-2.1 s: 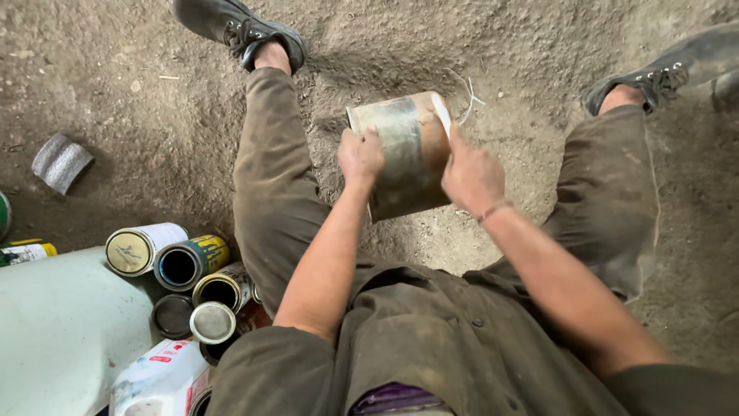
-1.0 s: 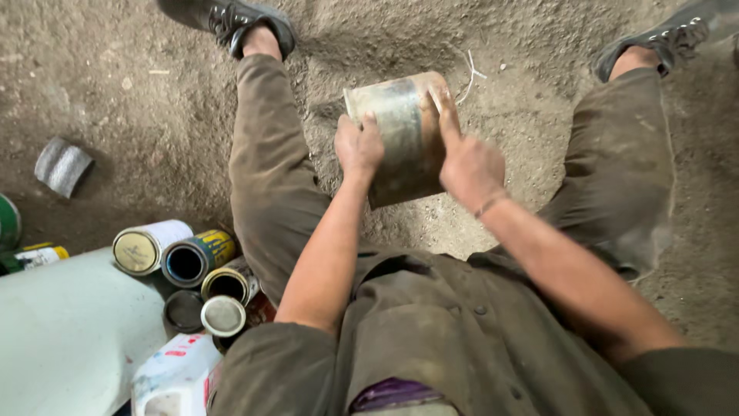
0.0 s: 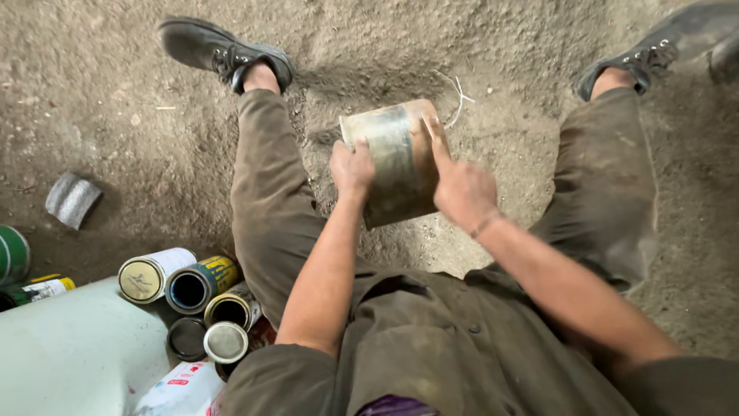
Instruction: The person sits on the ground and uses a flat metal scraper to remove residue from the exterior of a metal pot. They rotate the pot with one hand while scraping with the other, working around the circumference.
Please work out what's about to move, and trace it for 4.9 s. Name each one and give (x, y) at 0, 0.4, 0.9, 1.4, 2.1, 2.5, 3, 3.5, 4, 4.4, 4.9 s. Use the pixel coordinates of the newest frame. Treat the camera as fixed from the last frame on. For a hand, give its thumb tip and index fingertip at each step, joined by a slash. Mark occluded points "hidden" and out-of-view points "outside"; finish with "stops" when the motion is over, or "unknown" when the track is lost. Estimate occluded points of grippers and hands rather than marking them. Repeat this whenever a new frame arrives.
flat metal scraper: (432, 134) (430, 144) (482, 126) (476, 130) (454, 137) (454, 135) (444, 153) (449, 146) (444, 140) (448, 139) (440, 154)
left hand: (362, 136)/(353, 145) (361, 137)/(353, 146) (362, 140)/(350, 150) (356, 135)/(340, 133) (372, 124)/(356, 132) (369, 122)/(358, 132) (371, 119)/(362, 131) (372, 115)/(364, 126) (370, 113)/(363, 124) (367, 114)/(362, 123) (362, 120)/(358, 128)
right hand: (455, 179)/(441, 139) (446, 176)/(432, 139) (480, 152)/(482, 129) (479, 154)/(476, 141) (463, 169)/(458, 143) (461, 168)/(461, 141) (456, 176)/(454, 145) (460, 182)/(460, 153) (459, 180)/(455, 151) (463, 175)/(469, 141) (450, 177)/(439, 144)

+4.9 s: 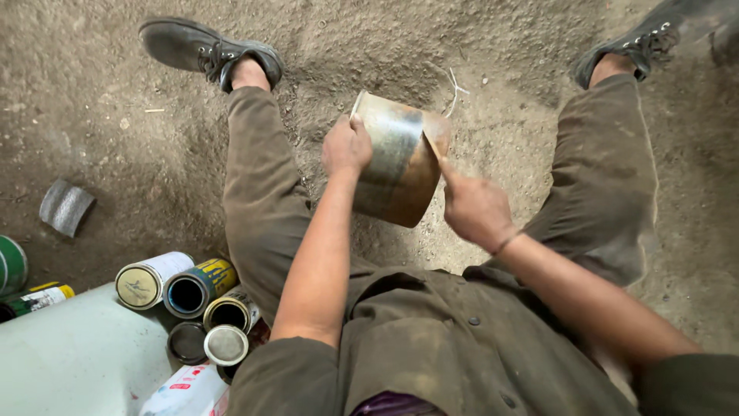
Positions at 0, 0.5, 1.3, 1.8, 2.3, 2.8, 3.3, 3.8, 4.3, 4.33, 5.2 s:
rusty metal pot: (396, 159) (393, 166) (392, 163) (396, 154) (396, 154) (391, 150) stops
flat metal scraper: (435, 149) (435, 151) (422, 155) (372, 169) (369, 168) (363, 163) (355, 168) (357, 156) (357, 172) (358, 173) (375, 135)
left hand: (355, 116)/(351, 124) (352, 133)/(350, 143) (345, 134)/(365, 136) (321, 138)/(361, 132) (314, 137)/(357, 132) (304, 131)/(352, 122) (302, 129)/(346, 123) (302, 126)/(345, 121) (302, 124)/(346, 123) (302, 125)/(346, 124) (293, 120)/(335, 120)
right hand: (446, 172)/(434, 139) (457, 178)/(446, 157) (442, 200)/(436, 165) (398, 195)/(388, 160) (383, 193)/(373, 164) (386, 191)/(375, 153) (379, 194)/(368, 161) (382, 187)/(373, 154) (380, 196)/(370, 155) (383, 196)/(373, 157) (393, 185)/(386, 151)

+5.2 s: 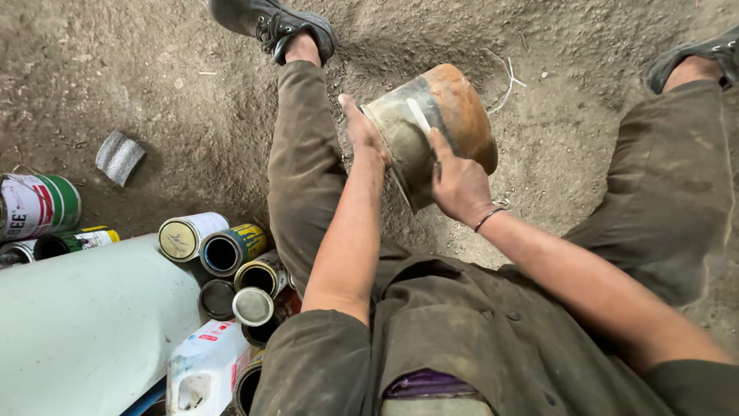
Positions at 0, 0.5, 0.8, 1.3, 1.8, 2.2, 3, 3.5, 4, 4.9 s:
rusty metal pot: (431, 133) (431, 133) (430, 133) (431, 133) (433, 135) (431, 138) (428, 135) (428, 133) (423, 123) (422, 120)
flat metal scraper: (421, 120) (399, 163) (398, 164) (395, 148) (410, 158) (406, 129) (418, 154) (415, 159) (411, 150) (402, 136)
left hand: (339, 96)/(379, 101) (341, 97)/(378, 103) (340, 97)/(384, 100) (343, 102)/(388, 104) (352, 107)/(384, 103) (367, 108)/(388, 105) (359, 104)/(376, 107) (358, 101)/(375, 108) (351, 94)/(372, 99) (351, 85)/(366, 95)
right hand: (432, 174)/(430, 138) (428, 192)/(422, 150) (423, 197)/(418, 153) (422, 173)/(411, 138) (440, 188)/(426, 156) (432, 139)/(436, 138) (439, 165)/(447, 171) (442, 175)/(437, 163) (439, 167)/(439, 165) (432, 152)/(427, 144)

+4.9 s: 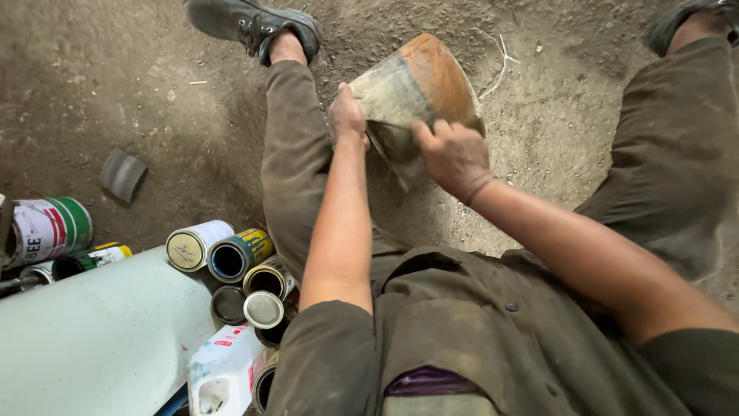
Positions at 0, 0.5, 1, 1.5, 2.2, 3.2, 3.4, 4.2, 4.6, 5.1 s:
rusty metal pot: (417, 109) (418, 109) (418, 111) (417, 110) (421, 108) (424, 114) (424, 116) (415, 121) (454, 139) (441, 133)
flat metal scraper: (396, 126) (402, 155) (394, 135) (385, 124) (391, 115) (399, 142) (399, 107) (514, 118) (503, 89) (416, 140)
left hand: (342, 80)/(358, 88) (341, 83)/(358, 85) (341, 88)/(360, 83) (342, 88)/(363, 84) (345, 91)/(366, 90) (352, 99)/(373, 98) (353, 99)/(373, 97) (372, 117)/(391, 120) (409, 107)/(422, 129) (374, 114)/(394, 118)
right hand: (428, 139)/(422, 132) (437, 174)/(413, 147) (433, 160)/(414, 135) (425, 159)/(408, 133) (430, 150)/(409, 122) (439, 159)/(413, 134) (431, 129)/(414, 102) (505, 116)/(514, 94) (512, 122)/(514, 99) (443, 172)/(427, 146)

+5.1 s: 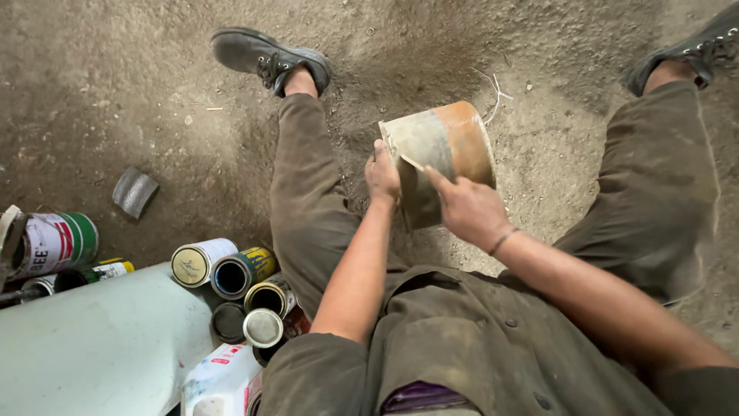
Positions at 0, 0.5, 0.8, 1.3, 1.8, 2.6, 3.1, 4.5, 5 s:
flat metal scraper: (416, 165) (411, 164) (402, 143) (399, 143) (408, 144) (405, 146) (409, 160) (416, 176) (421, 178)
left hand: (377, 141)/(396, 146) (378, 140)/(399, 155) (380, 141)/(401, 154) (381, 143)/(400, 157) (382, 143)/(400, 158) (382, 144)/(399, 154) (376, 132)/(399, 140) (375, 142)/(403, 134) (373, 140)/(396, 130)
right hand: (441, 196)/(426, 172) (440, 187)/(425, 162) (431, 172)/(415, 153) (426, 166)/(412, 154) (427, 164)/(417, 150) (423, 174)/(417, 154) (440, 179)/(422, 152) (453, 196)/(435, 172) (454, 201)/(437, 171)

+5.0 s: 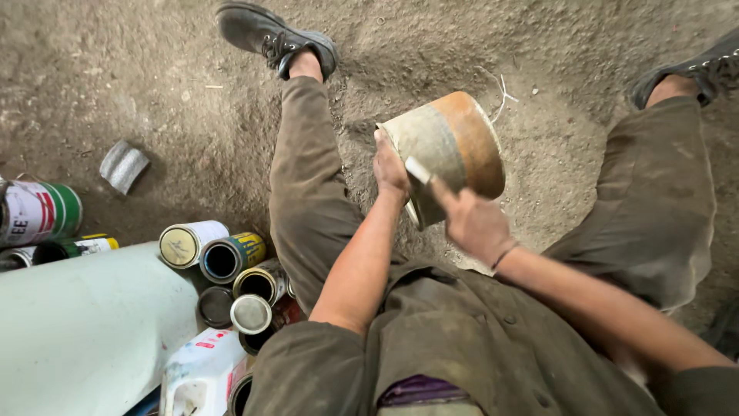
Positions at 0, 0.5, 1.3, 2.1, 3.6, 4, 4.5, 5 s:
flat metal scraper: (421, 173) (447, 147) (452, 144) (411, 162) (414, 174) (419, 169) (438, 139) (410, 165)
left hand: (375, 133)/(399, 124) (376, 132)/(401, 128) (376, 134)/(402, 136) (377, 133)/(406, 133) (369, 131)/(388, 125) stops
right hand: (453, 199)/(438, 168) (459, 195)/(446, 164) (456, 174)/(446, 142) (435, 176)/(422, 156) (436, 189)/(429, 154) (436, 184)/(431, 150) (441, 185)/(440, 155) (437, 188)/(424, 160)

